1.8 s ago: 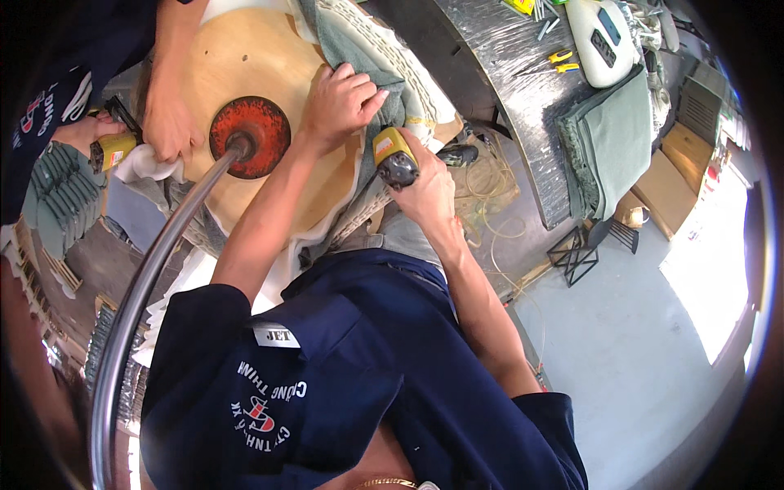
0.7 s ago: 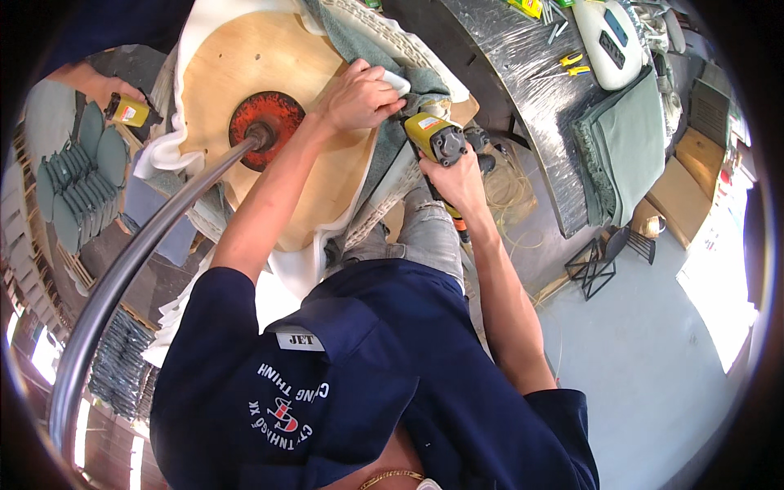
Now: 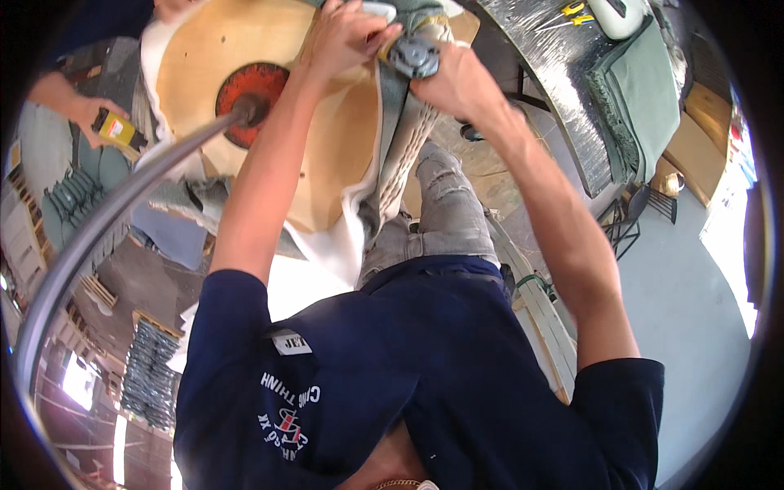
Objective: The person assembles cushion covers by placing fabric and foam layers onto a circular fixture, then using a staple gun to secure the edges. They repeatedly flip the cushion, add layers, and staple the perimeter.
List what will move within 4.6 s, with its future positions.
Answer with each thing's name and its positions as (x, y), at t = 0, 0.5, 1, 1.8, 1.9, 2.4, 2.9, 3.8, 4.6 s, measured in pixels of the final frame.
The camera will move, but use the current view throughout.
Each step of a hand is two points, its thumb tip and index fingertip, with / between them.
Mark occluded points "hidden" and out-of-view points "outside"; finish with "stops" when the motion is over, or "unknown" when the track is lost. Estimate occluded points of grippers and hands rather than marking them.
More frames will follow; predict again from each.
yellow pneumatic staple gun: (412, 54) (361, 44) (490, 153) (466, 222) (466, 220) (465, 217) (431, 237) (390, 206) (406, 197)
plywood seat cushion with foam and green fabric: (272, 110) (270, 134) (283, 128) (293, 122) (294, 120) (292, 117) (273, 116) stops
left hand: (397, 31)/(371, 36) (402, 243)/(385, 196) (390, 197)/(411, 184) (399, 206)/(400, 198) (394, 198)/(396, 191) (374, 184)/(373, 181) (336, 185)/(349, 179) (388, 156)/(363, 153) (361, 177)/(350, 177)
right hand: (419, 75)/(413, 46) (388, 59)/(380, 29) (479, 167)/(491, 133) (452, 237)/(458, 224) (452, 236)/(461, 219) (457, 231)/(468, 207) (426, 251)/(440, 210) (404, 223)/(383, 181) (414, 213)/(391, 173)

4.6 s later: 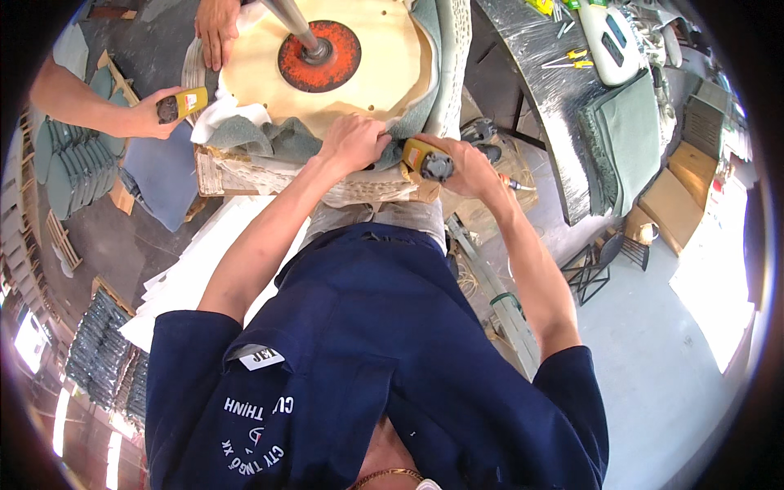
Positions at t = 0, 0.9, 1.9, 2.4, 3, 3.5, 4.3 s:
yellow pneumatic staple gun: (428, 160) (427, 142) (512, 99) (460, 29) (451, 24) (448, 34) (445, 56)
left hand: (389, 139)/(378, 139) (393, 139)/(386, 143) (461, 80)/(454, 55) (462, 81)/(445, 52) (462, 90)/(437, 60) (460, 104)/(434, 75) (456, 121)/(427, 92)
right hand: (432, 177)/(419, 137) (434, 155)/(409, 122) (508, 122)/(507, 121) (465, 49)/(475, 39) (454, 45)/(467, 42) (452, 57)/(468, 56) (448, 81)/(464, 76)

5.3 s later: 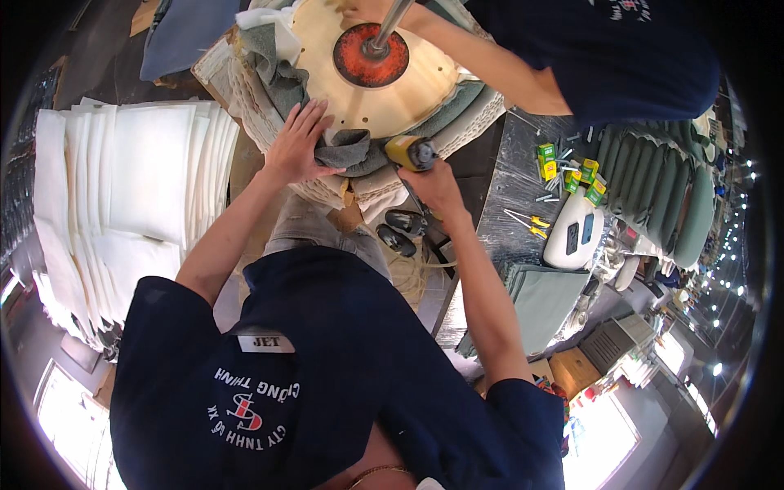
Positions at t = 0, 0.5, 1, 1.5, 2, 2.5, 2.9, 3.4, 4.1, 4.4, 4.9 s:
yellow pneumatic staple gun: (410, 153) (389, 159) (387, 215) (400, 210) (389, 189) (392, 190) (398, 188) (400, 162) (402, 183) (404, 185) (351, 181)
left hand: (338, 167)/(331, 113) (339, 166)/(331, 121) (352, 174)/(358, 141) (402, 159)/(389, 146) (402, 161)/(386, 148) (418, 165)/(407, 148) (423, 163)/(415, 142) (434, 156)/(429, 140) (333, 195)/(367, 163) (325, 194)/(362, 162) (280, 171)/(322, 150)
right hand: (401, 164)/(413, 161) (387, 182)/(401, 176) (371, 209)/(378, 215) (380, 206)/(395, 213) (378, 193)/(393, 199) (378, 189)/(395, 195) (378, 180)/(397, 189) (380, 167)/(402, 176) (383, 184)/(391, 194) (377, 188)/(385, 190) (333, 182)/(348, 185)

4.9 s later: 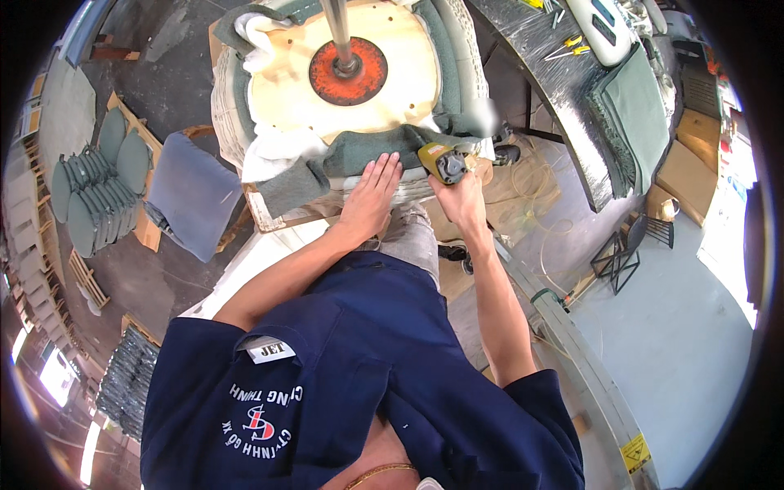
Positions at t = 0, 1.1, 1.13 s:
yellow pneumatic staple gun: (442, 162) (470, 123) (470, 124)
left hand: (387, 207)/(398, 164) (420, 183)/(426, 144) (415, 184)/(422, 146)
right hand: (433, 176)/(442, 166) (459, 144)/(471, 140) (457, 144)/(470, 141)

